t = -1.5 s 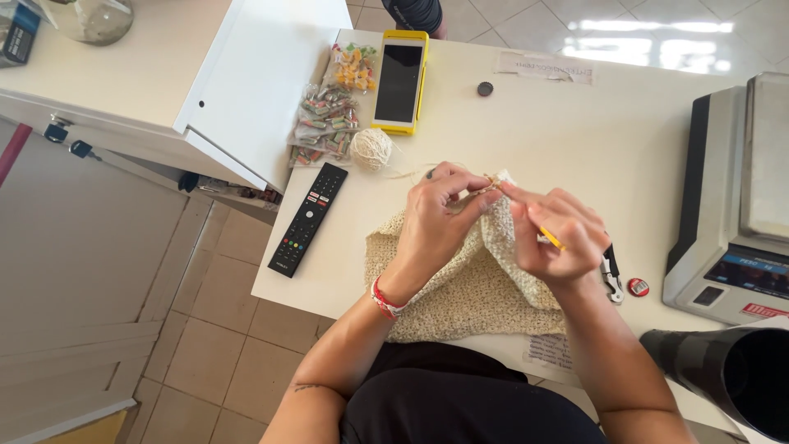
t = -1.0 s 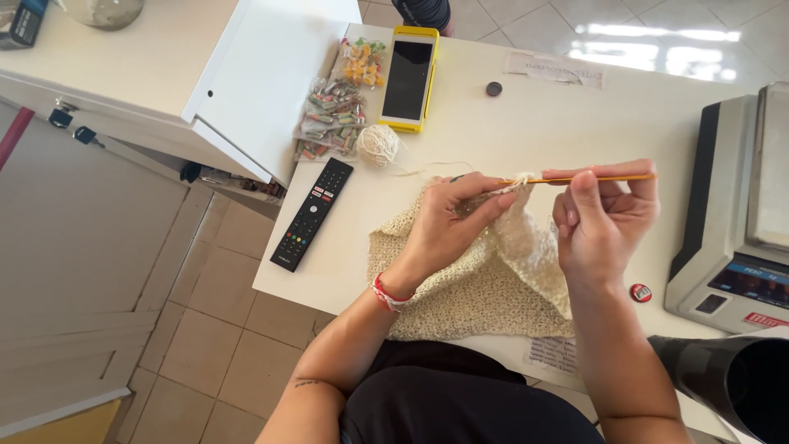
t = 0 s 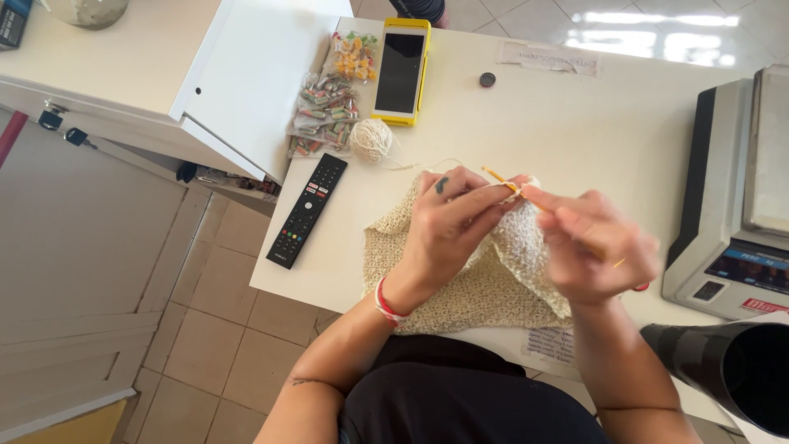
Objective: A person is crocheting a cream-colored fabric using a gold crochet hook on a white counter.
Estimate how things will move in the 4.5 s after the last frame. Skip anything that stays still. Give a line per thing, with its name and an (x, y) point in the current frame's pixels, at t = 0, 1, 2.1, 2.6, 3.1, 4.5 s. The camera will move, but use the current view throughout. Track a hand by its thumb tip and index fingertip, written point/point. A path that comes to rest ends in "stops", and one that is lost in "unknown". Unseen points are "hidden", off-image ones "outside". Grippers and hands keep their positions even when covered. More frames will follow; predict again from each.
gold crochet hook: (552, 215) (590, 191) (589, 177) (605, 206) (550, 209) (576, 219)
left hand: (508, 204)/(515, 193) (509, 236)/(518, 231) (504, 204)/(510, 202) (508, 207)/(515, 196) (508, 204)/(515, 192) (511, 217)/(519, 194)
right hand: (543, 211)/(564, 213) (597, 175)/(609, 182) (594, 172)/(604, 175) (605, 198)/(623, 202) (546, 206)/(565, 223) (570, 227)/(583, 214)

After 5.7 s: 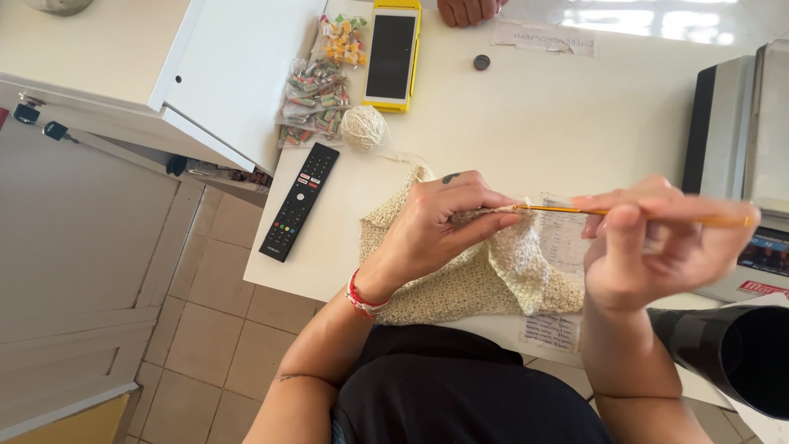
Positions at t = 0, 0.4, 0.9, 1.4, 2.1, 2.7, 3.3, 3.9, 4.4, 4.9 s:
gold crochet hook: (629, 215) (548, 251) (592, 182) (581, 214) (584, 173) (555, 204) (600, 172) (581, 248) (584, 170) (580, 197)
left hand: (512, 221)/(518, 205) (504, 205)/(496, 197) (504, 206)/(506, 202) (492, 193)/(503, 165) (502, 198)/(507, 179) (502, 198)/(507, 174) (502, 237)/(513, 228) (513, 204)/(501, 200) (505, 196)/(504, 196) (495, 185)/(506, 160)
right hand: (630, 208)/(691, 196) (535, 236)/(552, 245) (603, 179)/(618, 175) (585, 220)/(571, 204) (608, 157)/(614, 167) (549, 200)/(560, 186) (617, 150)/(619, 153) (575, 233)/(611, 254) (596, 165)/(607, 165) (581, 196)/(606, 203)

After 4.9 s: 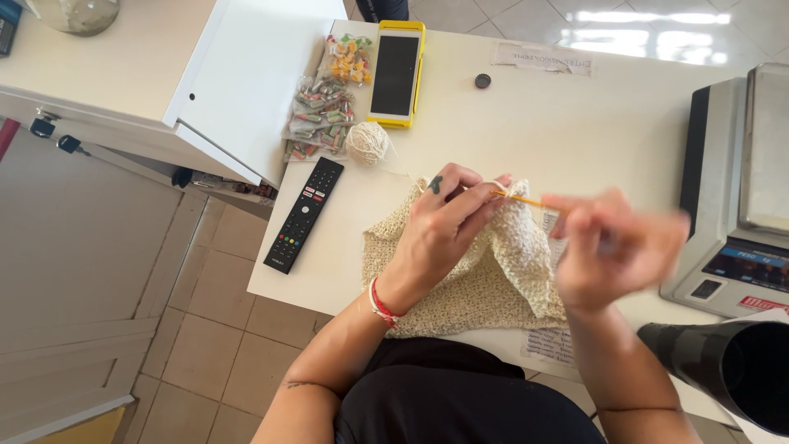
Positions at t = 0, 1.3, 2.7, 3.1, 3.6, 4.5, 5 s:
gold crochet hook: (579, 213) (585, 182) (514, 197) (575, 172) (572, 205) (598, 213) (630, 238)
cream crocheted fabric: (476, 279) (476, 287) (464, 276) (471, 280) (471, 279) (482, 309) (481, 296)
left hand: (497, 201)/(507, 177) (509, 254)/(514, 253) (493, 194)/(482, 180) (499, 207)/(499, 210) (499, 203)/(498, 201) (507, 289)/(517, 285) (525, 255)/(528, 244)
right hand: (581, 213)/(604, 219) (593, 166)/(596, 159) (505, 184)/(514, 194) (584, 160)/(591, 163) (580, 194)/(593, 199) (609, 190)/(615, 189) (641, 217)/(662, 229)

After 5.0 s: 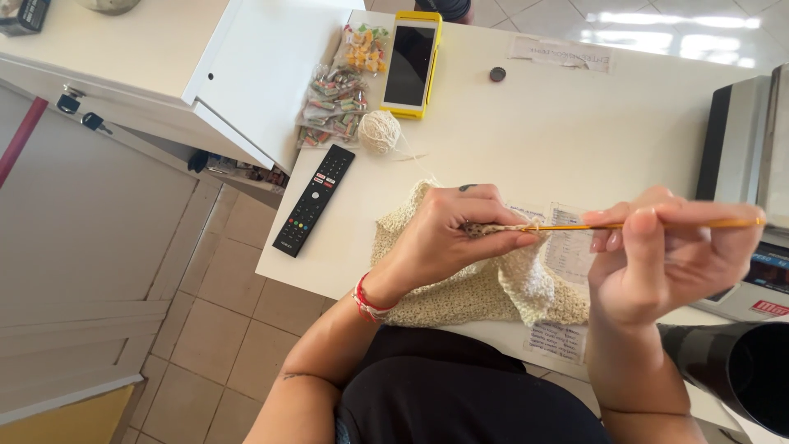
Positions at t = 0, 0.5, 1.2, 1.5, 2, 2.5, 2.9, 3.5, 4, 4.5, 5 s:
gold crochet hook: (635, 226) (624, 261) (568, 221) (616, 196) (602, 212) (559, 199) (581, 186) (545, 183) (525, 161) (507, 178) (517, 212)
cream crocheted fabric: (483, 281) (485, 280) (483, 278) (477, 275) (483, 272) (477, 269) (480, 283) (479, 270) (466, 269) (464, 265) (437, 274)
left hand: (529, 242)/(533, 232) (525, 230)/(516, 221) (523, 222)/(522, 207) (519, 224)/(522, 221) (511, 206)/(519, 187) (507, 198)/(516, 180) (501, 257)/(502, 259) (515, 224)/(507, 231) (477, 180)/(485, 199) (459, 204)/(464, 213) (462, 254)/(459, 223)
right hand: (648, 205)/(668, 217) (613, 255)/(648, 258) (575, 223)/(582, 217) (631, 190)/(644, 186) (609, 204)/(628, 207) (564, 199)/(573, 194) (596, 174)/(595, 172) (564, 167)/(573, 172) (469, 207)/(467, 186) (520, 196)/(534, 181) (507, 206)/(511, 202)

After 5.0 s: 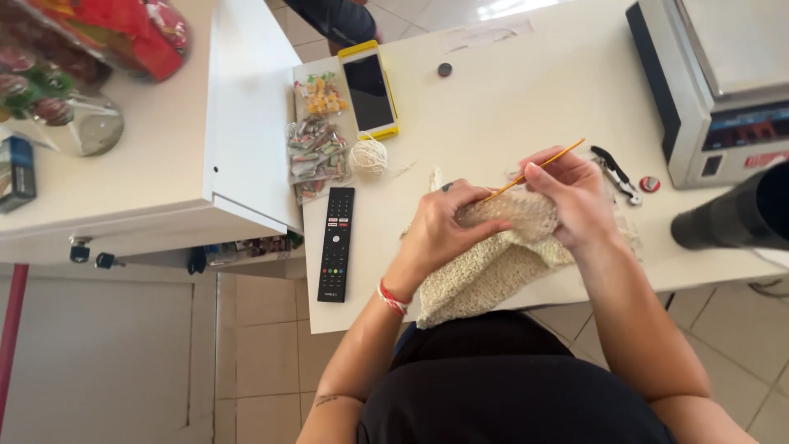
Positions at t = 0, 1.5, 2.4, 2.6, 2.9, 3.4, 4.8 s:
gold crochet hook: (533, 171) (652, 116) (626, 85) (623, 72) (605, 96) (619, 105) (591, 80)
cream crocheted fabric: (491, 253) (525, 173) (549, 181) (538, 186) (537, 175) (535, 179) (533, 193)
left hand: (509, 225)/(492, 200) (531, 115)/(532, 106) (552, 139)/(550, 136) (545, 144)/(546, 137) (528, 122)/(520, 121) (535, 121)/(515, 137) (531, 159)/(544, 164)
right hand: (523, 169)/(523, 166) (632, 111)/(664, 113) (622, 88)/(634, 78) (629, 64)/(638, 51) (608, 97)/(621, 87) (610, 104)/(633, 91) (601, 68)/(605, 59)

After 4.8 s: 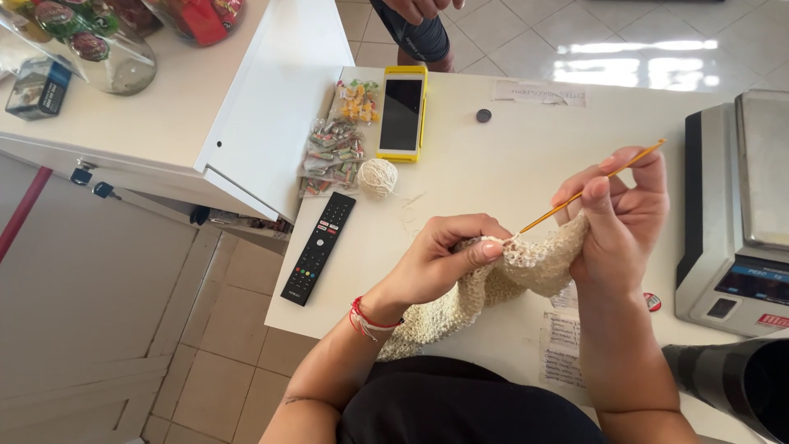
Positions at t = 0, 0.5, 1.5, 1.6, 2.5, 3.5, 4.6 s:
gold crochet hook: (589, 187) (567, 199) (567, 198) (566, 202) (583, 193) (552, 257) (551, 257)
cream crocheted fabric: (493, 279) (482, 270) (485, 266) (484, 265) (487, 279) (472, 277) (478, 270)
left hand: (499, 246)/(513, 255) (490, 232)/(487, 232) (485, 219)/(489, 210) (485, 213)/(484, 197) (492, 248)/(505, 258) (483, 222)/(468, 228) (485, 210)/(474, 208)
right hand: (599, 181)/(612, 171) (568, 189)/(589, 196) (563, 191)/(590, 191) (567, 198)/(583, 201) (592, 189)/(604, 174) (530, 249)/(565, 264) (538, 237)/(613, 283)

